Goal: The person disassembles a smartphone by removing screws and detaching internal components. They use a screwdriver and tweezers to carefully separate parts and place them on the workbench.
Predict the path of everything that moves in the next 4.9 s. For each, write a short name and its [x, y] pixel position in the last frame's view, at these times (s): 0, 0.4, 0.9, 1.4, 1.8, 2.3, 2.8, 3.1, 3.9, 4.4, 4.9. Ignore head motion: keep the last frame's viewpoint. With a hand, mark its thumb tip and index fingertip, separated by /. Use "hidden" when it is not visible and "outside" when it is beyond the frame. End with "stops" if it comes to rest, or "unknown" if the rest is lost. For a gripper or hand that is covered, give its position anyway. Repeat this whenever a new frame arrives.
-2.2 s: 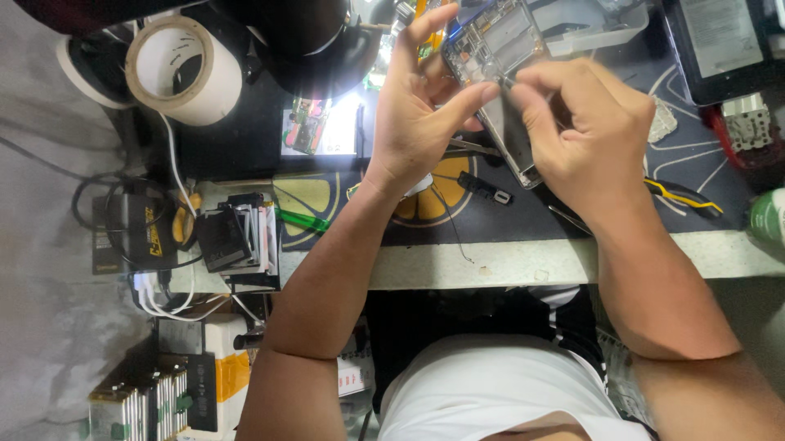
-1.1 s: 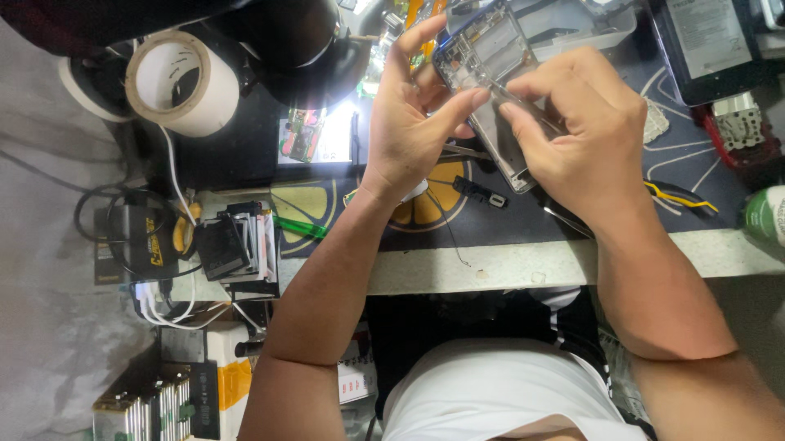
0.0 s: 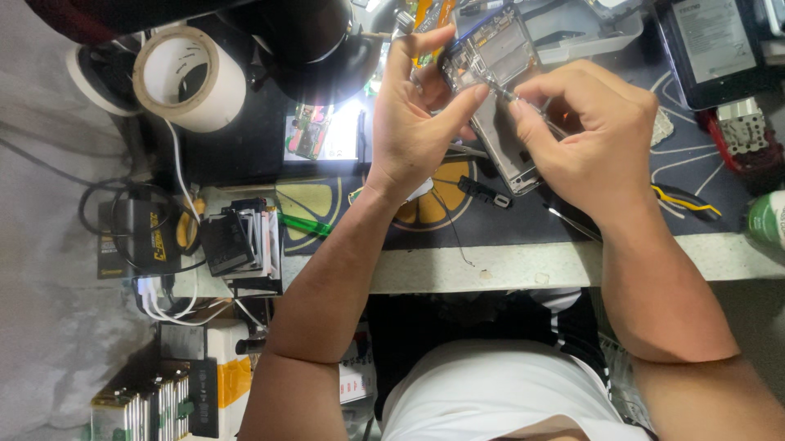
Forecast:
silver screwdriver with red cap: [558, 130] [558, 128] [560, 129] [560, 129] [557, 130] [541, 132] [544, 129] stops
left hand: [480, 93]/[447, 28] [478, 89]/[449, 31] [478, 87]/[448, 31] [478, 89]/[448, 32] [478, 87]/[446, 32] [481, 88]/[445, 27] [491, 100]/[446, 19] stops

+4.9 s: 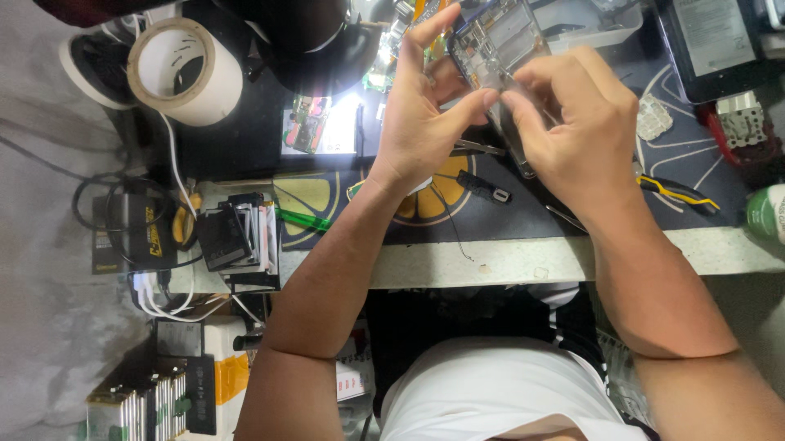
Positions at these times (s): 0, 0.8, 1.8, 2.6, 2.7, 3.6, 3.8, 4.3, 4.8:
silver screwdriver with red cap: [549, 118] [553, 121] [540, 126] [528, 127] [528, 124] [568, 92] [593, 67] [621, 56] [632, 49]
left hand: [492, 96]/[451, 9] [479, 88]/[452, 20] [477, 86]/[447, 19] [473, 85]/[443, 21] [474, 86]/[446, 21] [476, 91]/[442, 9] [481, 91]/[450, 12] [482, 96]/[461, 19] [488, 95]/[463, 13]
right hand: [515, 93]/[527, 81] [514, 93]/[520, 84] [506, 96]/[514, 93] [503, 102]/[513, 95] [504, 101]/[513, 93] [529, 79]/[540, 63] [566, 72]/[549, 52] [598, 67]/[572, 57] [600, 65]/[582, 71]

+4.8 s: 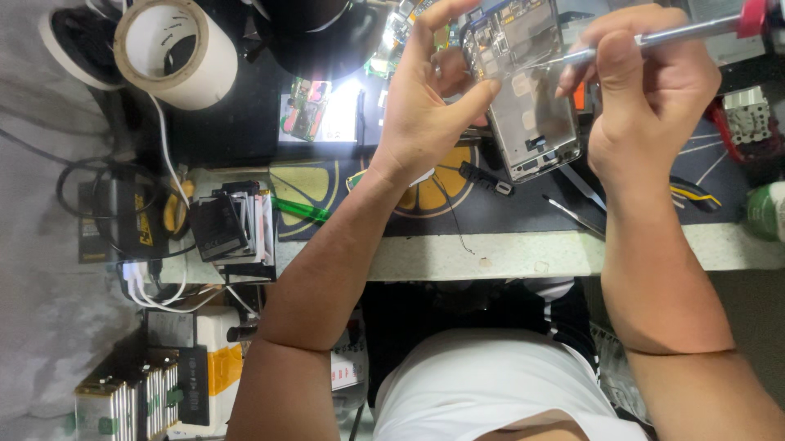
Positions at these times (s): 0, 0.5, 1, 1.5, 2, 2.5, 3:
silver screwdriver with red cap: [650, 40] [625, 49] [623, 44] [622, 52] [606, 40] [621, 51] [621, 49]
left hand: [497, 85]/outside [499, 88]/[475, 2] [502, 101]/[491, 22] [500, 100]/[492, 17] [501, 94]/[490, 12] [494, 95]/[482, 13] [492, 98]/[484, 11]
right hand: [617, 56]/[596, 62] [594, 64]/[586, 54] [586, 58]/[579, 55] [586, 65]/[580, 58] [583, 41]/[576, 49] [591, 65]/[585, 57] [591, 66]/[586, 55]

